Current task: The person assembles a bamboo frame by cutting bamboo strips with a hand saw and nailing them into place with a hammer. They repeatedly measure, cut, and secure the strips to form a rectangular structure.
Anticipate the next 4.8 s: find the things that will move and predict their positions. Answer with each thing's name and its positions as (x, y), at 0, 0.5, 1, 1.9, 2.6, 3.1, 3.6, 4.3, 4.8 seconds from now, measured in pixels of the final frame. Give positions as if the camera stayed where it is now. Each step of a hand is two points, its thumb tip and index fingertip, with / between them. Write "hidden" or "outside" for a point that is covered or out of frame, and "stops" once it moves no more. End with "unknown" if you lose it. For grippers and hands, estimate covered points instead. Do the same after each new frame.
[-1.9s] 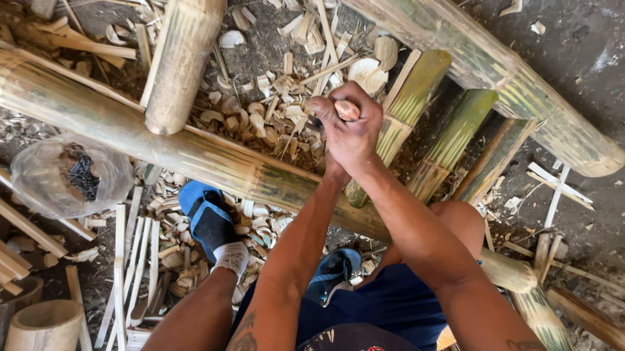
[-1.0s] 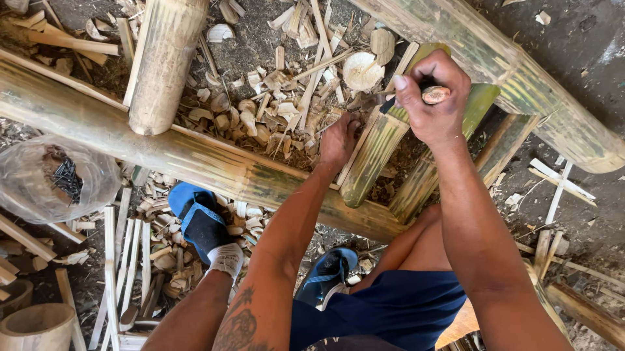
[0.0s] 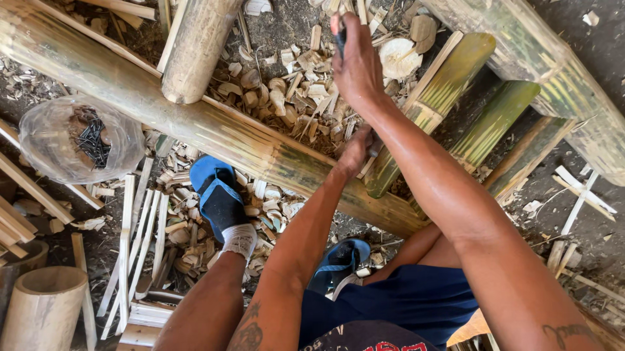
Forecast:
claw hammer with black grip: (342, 47) (309, 108) (335, 125) (339, 144) (276, 126) (218, 140) (301, 82) (404, 86) (366, 86)
left hand: (365, 125)/(372, 138) (393, 131)/(382, 134) (386, 130)/(387, 118) (376, 121)/(376, 117) (237, 95)/(216, 42) (96, 143)/(89, 143) (78, 54)/(74, 40) (380, 113)/(382, 121) (380, 113)/(381, 117)
right hand: (345, 54)/(345, 24) (299, 116)/(302, 98) outside (207, 137)/(192, 141) (264, 125)/(247, 109) (205, 145)/(194, 131) (299, 86)/(289, 58) (435, 104)/(397, 70) (392, 98)/(355, 77)

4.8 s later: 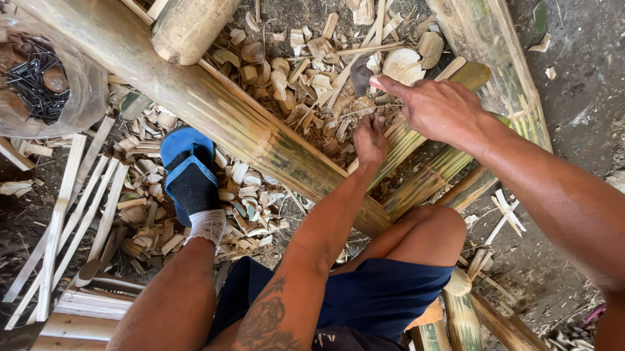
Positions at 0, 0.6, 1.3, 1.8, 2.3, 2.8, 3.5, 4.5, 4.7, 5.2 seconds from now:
claw hammer with black grip: (391, 89) (388, 68) (396, 98) (384, 59) (382, 38) (387, 98) (277, 129) (184, 160) (204, 159) (204, 159)
long thin bamboo strip: hidden hidden hidden hidden hidden hidden hidden (105, 145) (166, 16) outside
left hand: (380, 115)/(379, 118) (385, 118)/(383, 120) (384, 119)/(381, 118) (411, 160)/(375, 131) (409, 162)/(376, 136) (410, 162)/(376, 141) (188, 132)/(170, 136) (106, 159)/(99, 123) (175, 13)/outside outside
right hand: (415, 107)/(380, 76) (424, 94)/(385, 61) (428, 110)/(399, 87) (428, 88)/(387, 57) (408, 74)/(393, 54) (421, 115)/(402, 108) (273, 156)/(284, 146) (178, 152)/(176, 147) (233, 48)/(227, 43) outside

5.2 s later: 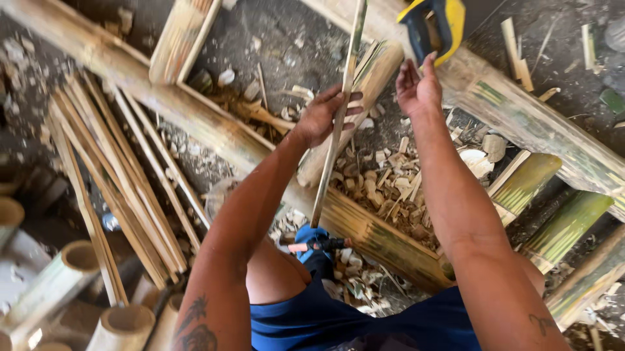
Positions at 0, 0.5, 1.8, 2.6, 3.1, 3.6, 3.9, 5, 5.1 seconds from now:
hand saw with yellow handle: (433, 21) (433, 21) (433, 21) (433, 21) (433, 21) (539, 61) outside (366, 38) (359, 35)
long thin bamboo strip: (342, 109) (385, 97) (398, 78) (394, 80) (387, 71) (300, 15) (273, 10) (303, 10) (300, 12)
left hand: (343, 94)/(351, 85) (404, 84)/(408, 63) (404, 70)/(397, 67) (401, 74)/(395, 84) (403, 48)/(399, 65) outside/(340, 2) outside/(332, 0) outside/(334, 1) outside
right hand: (431, 53)/(413, 60) (465, 124)/(457, 122) (434, 39)/(452, 7) (432, 38)/(449, 11) (446, 29)/(459, 12) (498, 122)/(515, 112) (394, 59)/(400, 55) (377, 96)/(379, 94) (374, 88)/(377, 85)

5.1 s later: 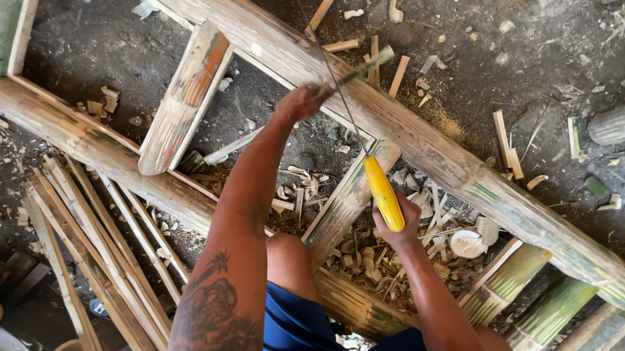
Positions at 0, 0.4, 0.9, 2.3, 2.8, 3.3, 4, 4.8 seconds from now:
hand saw with yellow handle: (359, 138) (373, 157) (370, 146) (370, 147) (355, 112) (347, 118) (356, 141) (323, 78)
long thin bamboo strip: (298, 105) (293, 101) (289, 102) (290, 105) (287, 109) (262, 130) (256, 119) (254, 122)
left hand: (338, 83)/(326, 89) (329, 83)/(315, 98) (330, 80)/(317, 96) (331, 80)/(318, 100) (333, 85)/(335, 89) (329, 89)/(315, 104) (319, 73)/(307, 90) (314, 84)/(300, 101)
right hand: (376, 201)/(380, 198) (399, 235)/(401, 227) (399, 216)/(399, 207) (401, 219)/(402, 215) (380, 181)/(379, 175) (370, 182)/(370, 178) (384, 215)/(386, 217) (348, 142)/(352, 140)

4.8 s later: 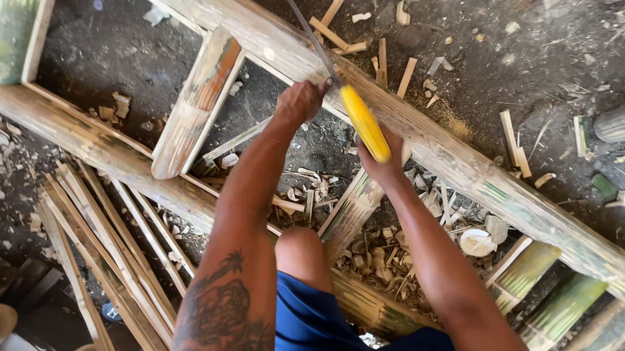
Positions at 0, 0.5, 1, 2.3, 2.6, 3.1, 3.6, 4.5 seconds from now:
hand saw with yellow handle: (336, 80) (376, 116) (361, 125) (367, 111) (373, 142) (377, 118) (364, 133) (362, 127)
long thin bamboo strip: (266, 124) (266, 83) (278, 108) (275, 115) (275, 115) (288, 108) (322, 90) (327, 90)
left hand: (325, 85)/(311, 102) (205, 81)/(223, 72) (340, 88)/(323, 86) (340, 82)/(319, 99) (342, 82)/(318, 105) (297, 107)/(293, 112) (330, 88)/(334, 88) (337, 87)/(327, 103)
right hand: (361, 142)/(365, 140) (389, 187)/(390, 182) (377, 193)/(377, 190) (384, 174)/(384, 175) (397, 210)/(399, 194) (405, 190)/(407, 184) (386, 199)/(386, 196) (378, 181)/(379, 181)

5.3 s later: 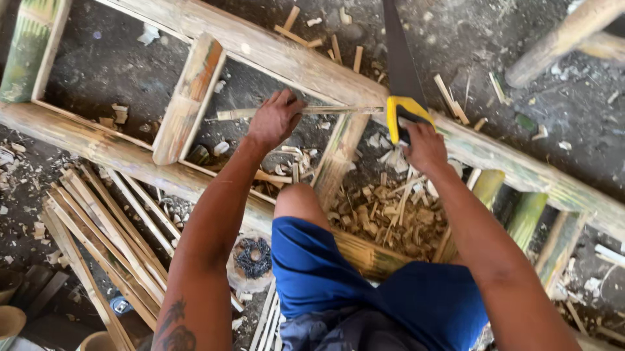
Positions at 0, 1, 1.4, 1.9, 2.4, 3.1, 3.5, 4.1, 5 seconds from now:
claw hammer with black grip: hidden (319, 294) (324, 288) (336, 251) (334, 241) (326, 245) (292, 254) (279, 276) (338, 237)
hand saw with yellow handle: (402, 80) (412, 127) (416, 144) stops
long thin bamboo strip: (301, 111) (370, 243) (354, 237) stops
left hand: (301, 115)/(303, 105) (323, 253)/(327, 244) (250, 252)/(249, 250) (259, 256)/(258, 256) (263, 238)/(266, 234) (271, 233)/(270, 231) (271, 235)/(269, 230) (272, 235)/(269, 230) (257, 247)/(258, 244)
right hand: (407, 148)/(411, 124) (336, 294)/(334, 286) (331, 288)/(330, 281) (339, 265)/(345, 248) (335, 254)/(342, 248) (330, 261)/(336, 246) (305, 271)/(294, 253) (294, 287)/(281, 283) (340, 256)/(346, 255)

